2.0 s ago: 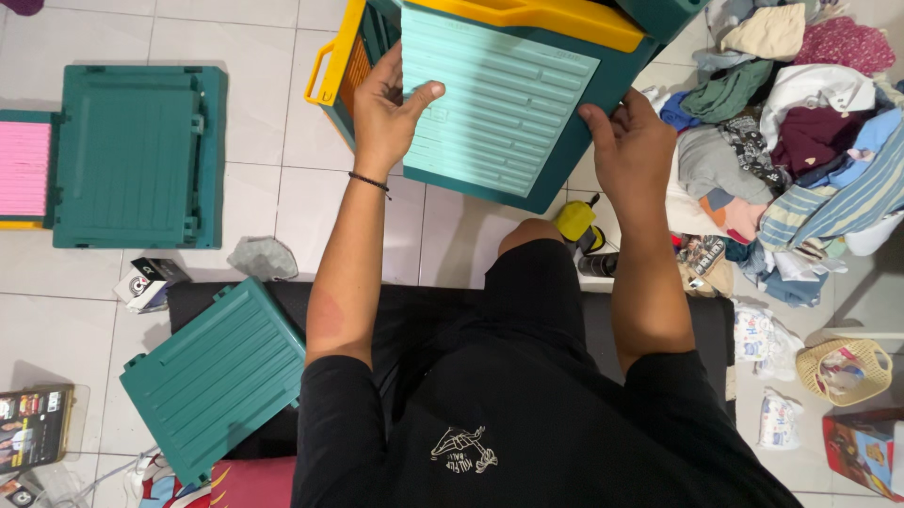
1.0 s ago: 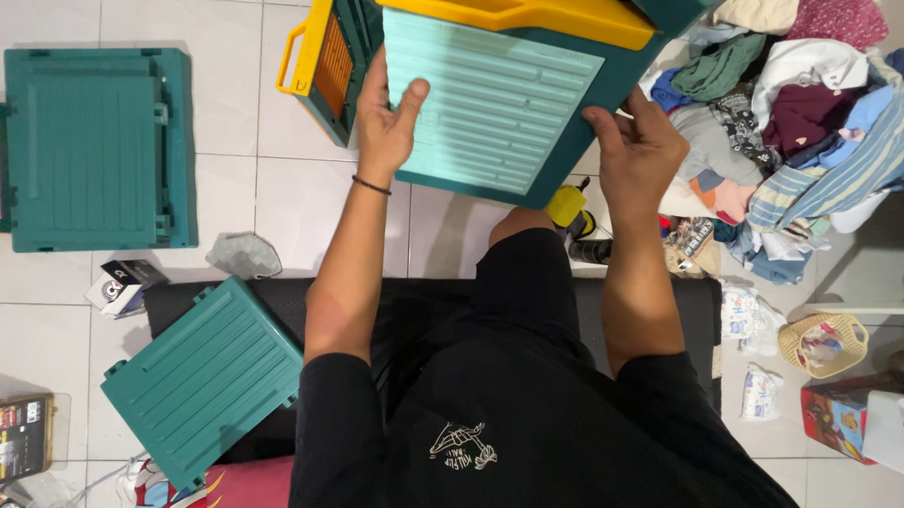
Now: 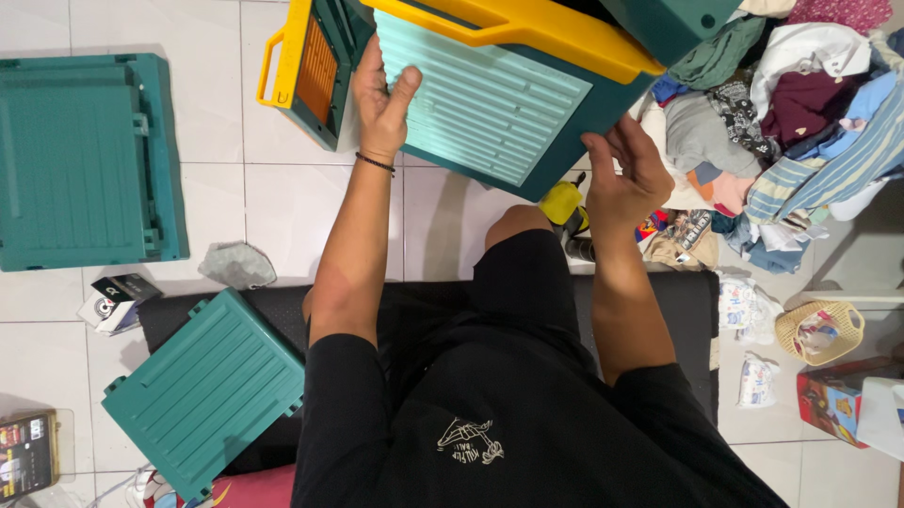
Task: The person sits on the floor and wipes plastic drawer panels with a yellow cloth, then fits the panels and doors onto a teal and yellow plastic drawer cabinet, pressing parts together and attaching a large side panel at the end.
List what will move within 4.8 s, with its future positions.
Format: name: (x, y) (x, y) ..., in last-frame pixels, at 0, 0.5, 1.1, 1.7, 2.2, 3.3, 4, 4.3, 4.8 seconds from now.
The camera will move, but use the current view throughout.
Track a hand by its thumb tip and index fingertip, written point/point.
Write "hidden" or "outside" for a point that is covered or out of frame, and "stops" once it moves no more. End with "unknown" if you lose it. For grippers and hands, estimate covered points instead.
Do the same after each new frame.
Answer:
mint ribbed door with yellow handle: (490, 96) (503, 80) (502, 72) (502, 61) (508, 60) (432, 95) (463, 82) (476, 90) (478, 83)
left hand: (416, 73)/(402, 23) (413, 40)/outside (416, 43)/outside (416, 43)/outside (455, 93)/(408, 10) (385, 101)/(326, 77) (421, 101)/(380, 56) (426, 107)/(398, 65) (427, 96)/(403, 62)
right hand: (592, 133)/(623, 109) (599, 122)/(627, 97) (526, 171)/(543, 151) (533, 152)/(543, 138) (548, 140)/(558, 130) (572, 136)/(573, 113) (577, 136)/(573, 122) (624, 114)/(623, 103) (568, 133)/(573, 117)

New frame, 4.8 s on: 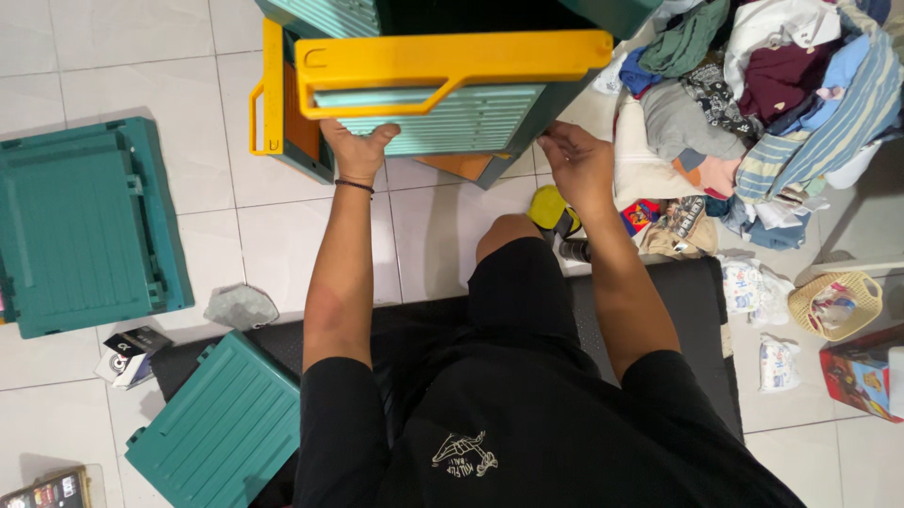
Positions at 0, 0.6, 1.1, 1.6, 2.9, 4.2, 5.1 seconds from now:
mint ribbed door with yellow handle: (445, 104) (455, 89) (468, 86) (471, 82) (434, 66) (426, 72) (397, 60)
teal plastic cabinet frame: (494, 17) (494, 17) (494, 17) outside outside (558, 73) (565, 73)
left hand: (395, 125)/(370, 94) (407, 103)/(381, 74) (488, 96)/(332, 57) (528, 86)/(433, 18) (587, 70)/(582, 15) (561, 70)/(559, 11) (537, 55)/outside
right hand: (542, 140)/(544, 124) (647, 51)/outside (648, 37)/outside (613, 53)/outside outside (647, 19)/outside (521, 139)/(560, 85)

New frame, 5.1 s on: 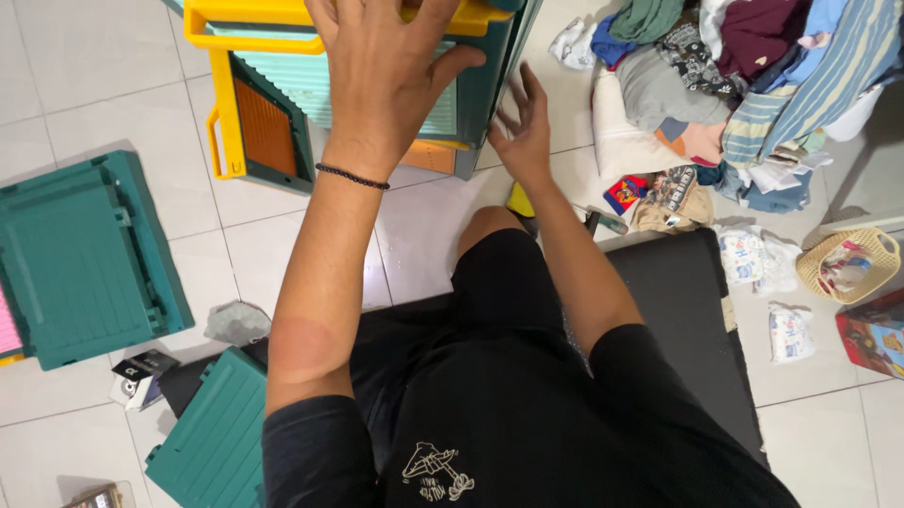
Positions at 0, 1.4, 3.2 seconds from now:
mint ribbed door with yellow handle: (318, 73) (368, 54) (285, 30)
teal plastic cabinet frame: (494, 63) (433, 31) (468, 23)
left hand: (467, 48)/outside (446, 89)/outside (461, 10)/outside
right hand: (490, 128)/(521, 69) (456, 140)/(474, 103) (503, 8)/outside

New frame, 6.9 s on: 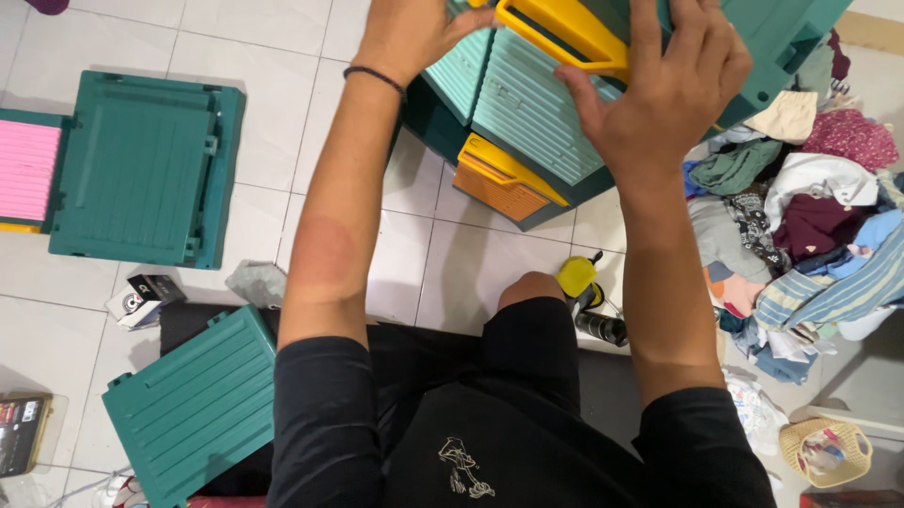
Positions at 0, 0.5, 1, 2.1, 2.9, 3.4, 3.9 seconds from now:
mint ribbed door with yellow handle: (540, 106) (545, 101) (592, 133) (601, 170) (596, 165) (633, 144) (633, 144)
mint ribbed door with yellow handle: hidden hidden (427, 64) (423, 105) (452, 104) (464, 103) (464, 103)
orange door with yellow handle: (360, 128) (360, 128) (360, 128) (360, 128) (360, 128) (437, 185) (440, 174)
orange door with yellow handle: (506, 183) (506, 183) (506, 183) (506, 183) (506, 183) (548, 219) (550, 208)
teal plastic cabinet frame: (614, 56) (622, 39) (630, 61) (607, 98) (596, 113) (573, 127) (573, 127)
right hand: (570, 79)/outside (605, 86)/(655, 13) (679, 115)/(722, 109) (641, 141)/(692, 83) (606, 105)/(650, 48) (524, 237)/(532, 227) (522, 219)/(524, 212)

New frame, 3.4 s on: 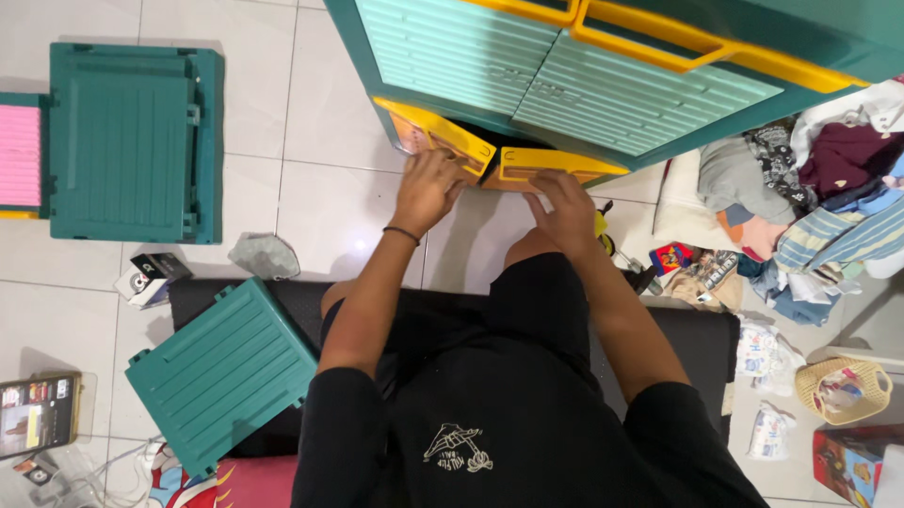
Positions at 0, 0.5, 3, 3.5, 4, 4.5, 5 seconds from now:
orange door with yellow handle: (435, 141) (436, 128) (471, 138) (471, 138) (471, 138) (399, 124) (372, 152)
orange door with yellow handle: (554, 169) (555, 158) (560, 148) (560, 148) (566, 169) (570, 196) (561, 148)
left hand: (465, 177)/(465, 163) (478, 157)/(480, 144) unknown
right hand: (528, 190)/(537, 179) (526, 171)/(528, 164) (496, 148)/(503, 141) (497, 150)/(504, 142) (516, 206)/(528, 207) (529, 243)/(539, 232) (501, 164)/(506, 150)

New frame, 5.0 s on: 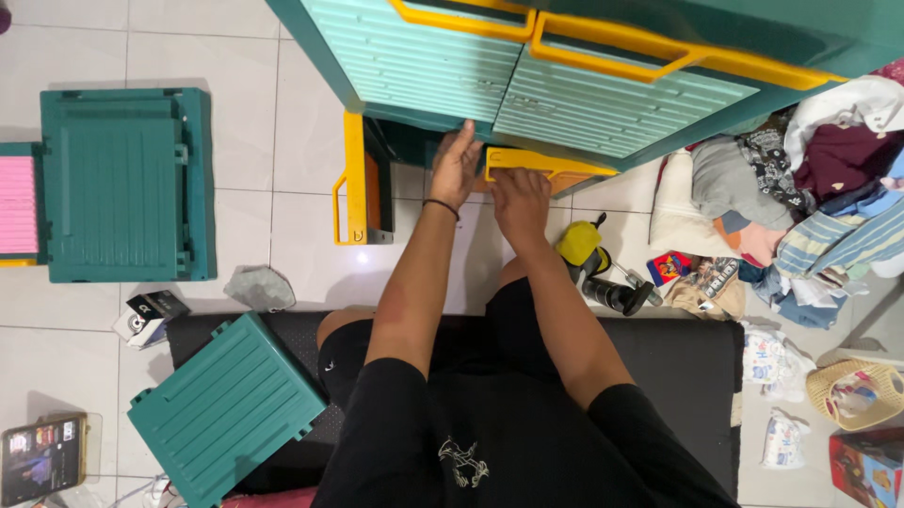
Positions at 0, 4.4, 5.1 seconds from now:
orange door with yellow handle: (359, 181) (287, 113) (339, 150)
orange door with yellow handle: (544, 172) (504, 185) (504, 185)
teal plastic cabinet frame: (530, 85) (495, 138) (494, 94)
left hand: (467, 112)/(474, 107) (268, 131)/(203, 87) (338, 189)/(305, 179)
right hand: (489, 184)/(492, 171) (677, 117)/(688, 68) (784, 109)/(810, 62)

